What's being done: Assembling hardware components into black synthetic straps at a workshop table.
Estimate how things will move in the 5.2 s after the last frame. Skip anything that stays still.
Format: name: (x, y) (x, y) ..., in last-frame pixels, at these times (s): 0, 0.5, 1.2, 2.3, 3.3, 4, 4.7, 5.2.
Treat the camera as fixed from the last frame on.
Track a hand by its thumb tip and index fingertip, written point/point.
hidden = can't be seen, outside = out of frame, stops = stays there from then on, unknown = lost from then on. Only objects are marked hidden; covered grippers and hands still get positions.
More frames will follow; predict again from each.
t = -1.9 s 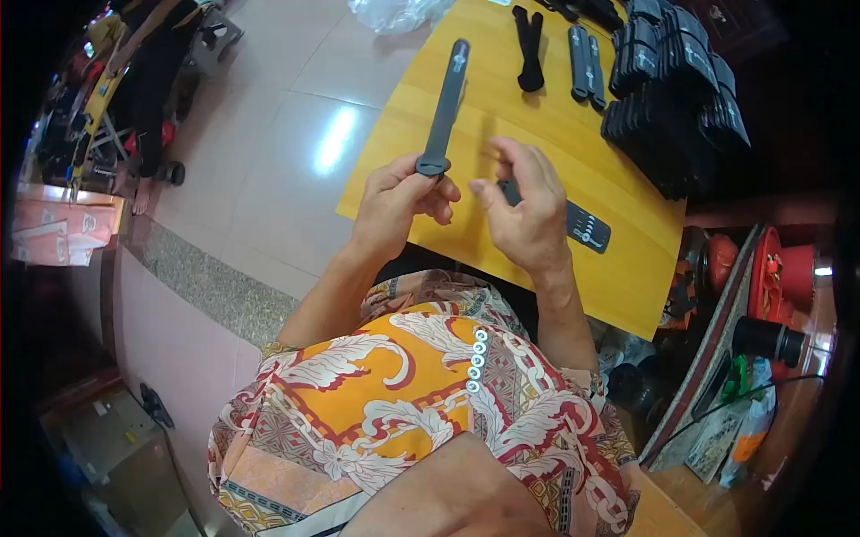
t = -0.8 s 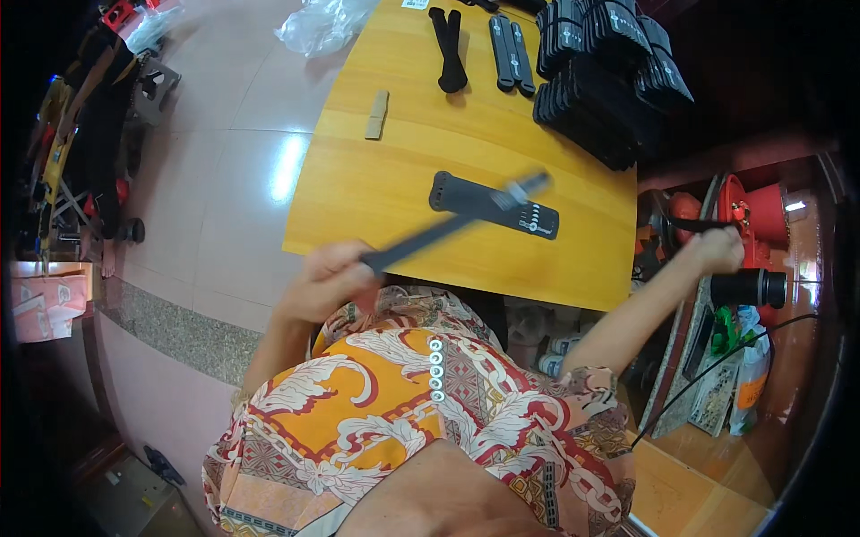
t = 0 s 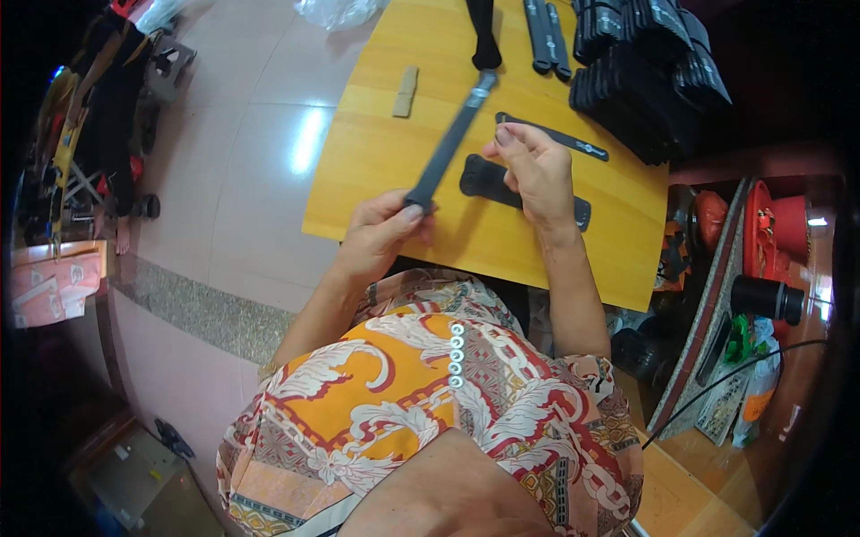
thin stack of black straps with white logo: (451, 141) (438, 157) (428, 161) (424, 156) (423, 149) (436, 153) (427, 161) (408, 140)
small metal pin tool: (504, 125) (465, 171) (441, 224) (441, 222) (443, 226) (444, 228) (445, 230) (432, 229)
left hand: (412, 207)/(426, 205) (421, 208)/(438, 204) (422, 208)/(437, 200) (431, 209)/(440, 200) (439, 221)/(442, 204) (443, 219)/(446, 202) (439, 200)/(438, 224) (428, 184)/(434, 203)
right hand: (495, 135)/(497, 128) (465, 177)/(460, 175) (454, 232)/(452, 222) (459, 234)/(452, 221) (455, 234)/(456, 237) (452, 232)/(456, 234) (465, 233)/(458, 231) (444, 246)/(447, 244)

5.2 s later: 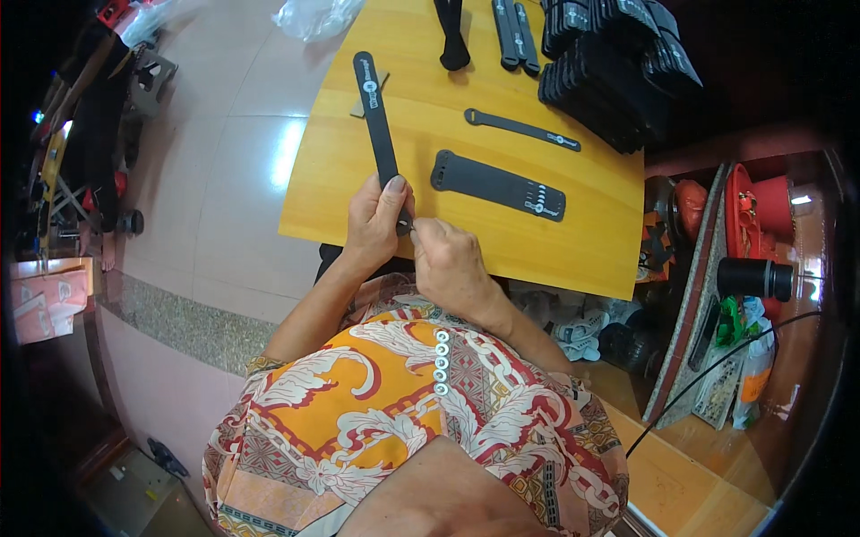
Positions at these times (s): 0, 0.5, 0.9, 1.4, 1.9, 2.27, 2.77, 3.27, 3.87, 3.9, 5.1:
thin stack of black straps with white logo: (380, 138) (373, 149) (392, 168) (381, 170) (378, 162) (378, 157) (390, 149) (391, 143) (376, 144) (378, 142) (377, 134)
small metal pin tool: (407, 226) (391, 225) (397, 216) hidden hidden hidden (360, 178) (391, 168) (432, 156) (438, 160) (555, 151)
left hand: (401, 180)/(408, 200) (386, 181)/(392, 197) (369, 194)/(384, 196) (375, 234)/(362, 208) (368, 214)/(348, 170) (367, 207)/(354, 165) (368, 213)/(350, 165) (369, 189)/(365, 153) (360, 187)/(368, 165) (360, 186)/(369, 166) (333, 181)/(351, 170)
right hand: (419, 242)/(422, 240) (414, 246)/(411, 235) (419, 235)/(404, 209) (392, 228)/(383, 221) (367, 222)/(361, 196) (361, 216)/(357, 183) (367, 192)/(365, 169) (372, 178)/(364, 161) (418, 154)/(414, 125) (417, 161)/(417, 129) (561, 157)/(564, 155)

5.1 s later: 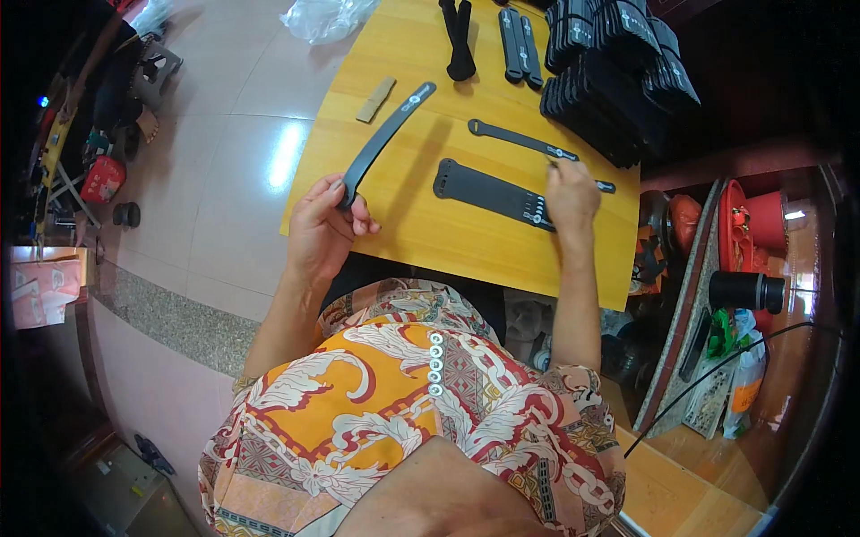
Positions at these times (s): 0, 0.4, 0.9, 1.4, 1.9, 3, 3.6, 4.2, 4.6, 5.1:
thin stack of black straps with white logo: (380, 138) (374, 153) (380, 150) (386, 156) (388, 161) (378, 153) (385, 156) (391, 162) (423, 173) (396, 144)
narrow black strap with white logo: (601, 185) (536, 159) (524, 148) stops
small metal pin tool: (552, 162) hidden hidden hidden (390, 219) (399, 231) (406, 227) (409, 223) (412, 222) (417, 221)
left hand: (335, 183)/(353, 173) (333, 189)/(349, 189) (343, 195)/(359, 190) (365, 200)/(376, 192) (375, 204)/(384, 193) (393, 219)/(390, 201) (398, 223)/(400, 205) (399, 220)/(407, 209) (418, 192)/(420, 209) (415, 178)/(417, 190)
right hand: (558, 169)/(561, 167) (503, 159)/(501, 149) (522, 139)/(521, 128) (433, 204)/(431, 196) (406, 228)/(398, 213) (407, 240)/(408, 243) (411, 229)/(405, 224) (427, 226)/(411, 217) (433, 227)/(419, 220) (427, 238)/(423, 225)

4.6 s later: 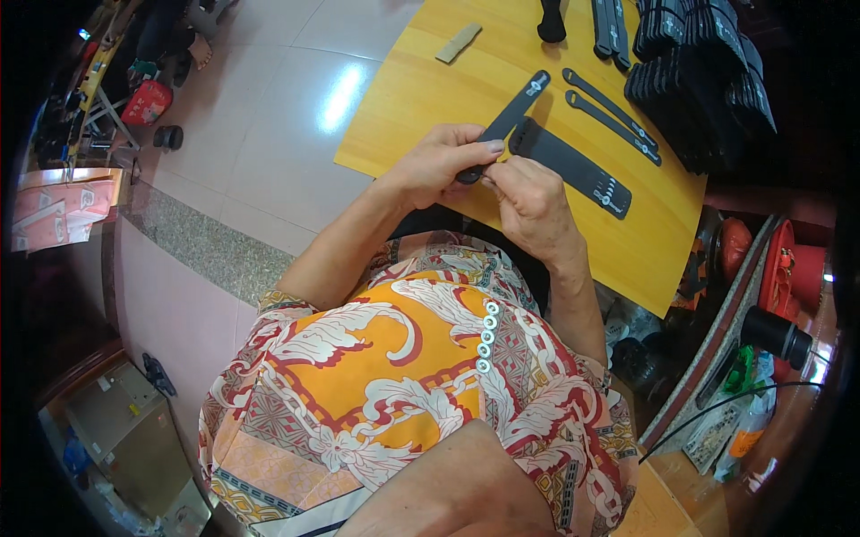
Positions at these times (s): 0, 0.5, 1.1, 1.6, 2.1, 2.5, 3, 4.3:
thin stack of black straps with white logo: (504, 125) (478, 90) (477, 92) (484, 121) (449, 112) (467, 114) (466, 119) (465, 107)
small metal pin tool: (482, 174) (488, 174) hidden hidden (457, 181) (469, 176) (448, 165) (471, 151)
left hand: (496, 143)/(493, 162) (492, 129)/(492, 142) (491, 132)/(484, 146) (479, 140)/(477, 161) (446, 136)/(455, 167) (458, 149)/(465, 162) (444, 176)/(436, 139) (442, 140)/(459, 136)
right hand: (504, 184)/(491, 173) (495, 193)/(494, 179) (493, 198)/(494, 198) (495, 197)/(491, 159) (470, 185)/(459, 151) (478, 178)/(468, 157) (449, 173)/(449, 153) (471, 149)/(470, 117)

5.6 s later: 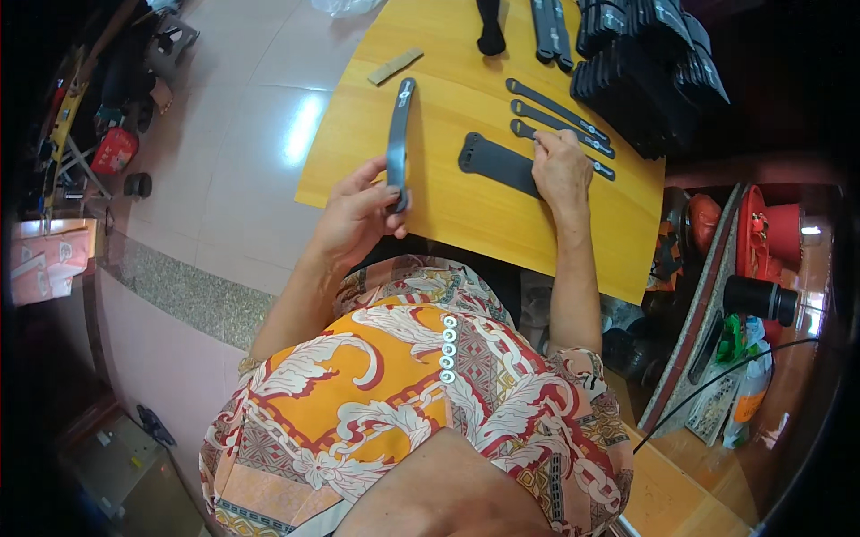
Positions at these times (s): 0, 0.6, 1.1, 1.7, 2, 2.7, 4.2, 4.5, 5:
thin stack of black straps with white logo: (396, 144) (414, 146) (422, 149) (425, 149) (429, 152) (434, 138) (440, 154) (427, 144) (434, 131)
small metal pin tool: hidden (439, 199) (434, 207) (432, 208) (431, 214) (425, 210) hidden (431, 220) (435, 214)
left hand: (389, 189)/(402, 159) (412, 196)/(425, 169) (417, 201)/(432, 176) (420, 200)/(432, 179) (425, 206)/(433, 184) (419, 208)/(430, 190) (428, 213)/(435, 191) (437, 183)/(437, 200) (445, 167)/(440, 184)
right hand: (543, 143)/(542, 138) (452, 203)/(454, 196) (445, 211)/(444, 202) (448, 210)/(445, 203) (452, 217)/(441, 208) (432, 215)/(429, 208) (431, 223)/(429, 230) (439, 220)/(437, 219) (439, 224)/(441, 230)

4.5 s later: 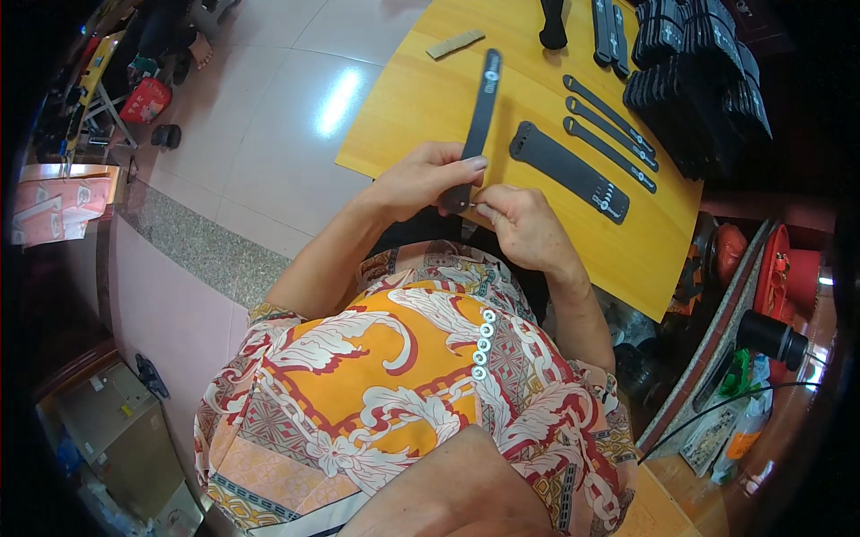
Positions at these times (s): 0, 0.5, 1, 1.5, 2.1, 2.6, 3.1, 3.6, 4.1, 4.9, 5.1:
thin stack of black straps with white logo: (478, 126) (485, 115) (487, 119) (487, 112) (477, 135) (467, 117) (452, 116) (464, 125) (479, 117) (542, 56) (493, 76)
small metal pin tool: (472, 204) (476, 199) (474, 202) (478, 201) (480, 204) (454, 162) hidden hidden hidden hidden hidden
crossed bundle of black straps: (552, 21) (552, 21) (552, 21) (552, 21) (552, 21) (552, 21) (552, 21) (552, 21) (552, 21) (566, 1) outside
left hand: (485, 166)/(481, 184) (493, 152)/(484, 169) (495, 164)/(489, 175) (493, 158)/(479, 168) (489, 155)/(474, 170) (418, 150)/(438, 156) (428, 177)/(427, 161) (416, 164)/(418, 162) (414, 160)/(420, 169) (467, 196)/(457, 202) (456, 144)/(455, 155)
right hand: (480, 205)/(478, 204) (479, 209)/(480, 216) (483, 214)/(483, 219) (479, 211)/(480, 216) (490, 214)/(488, 209) (466, 176)/(461, 157) (444, 169)/(437, 157) (439, 166)/(429, 155) (436, 148)/(436, 132) (522, 88)/(518, 78) (503, 110)/(497, 100)

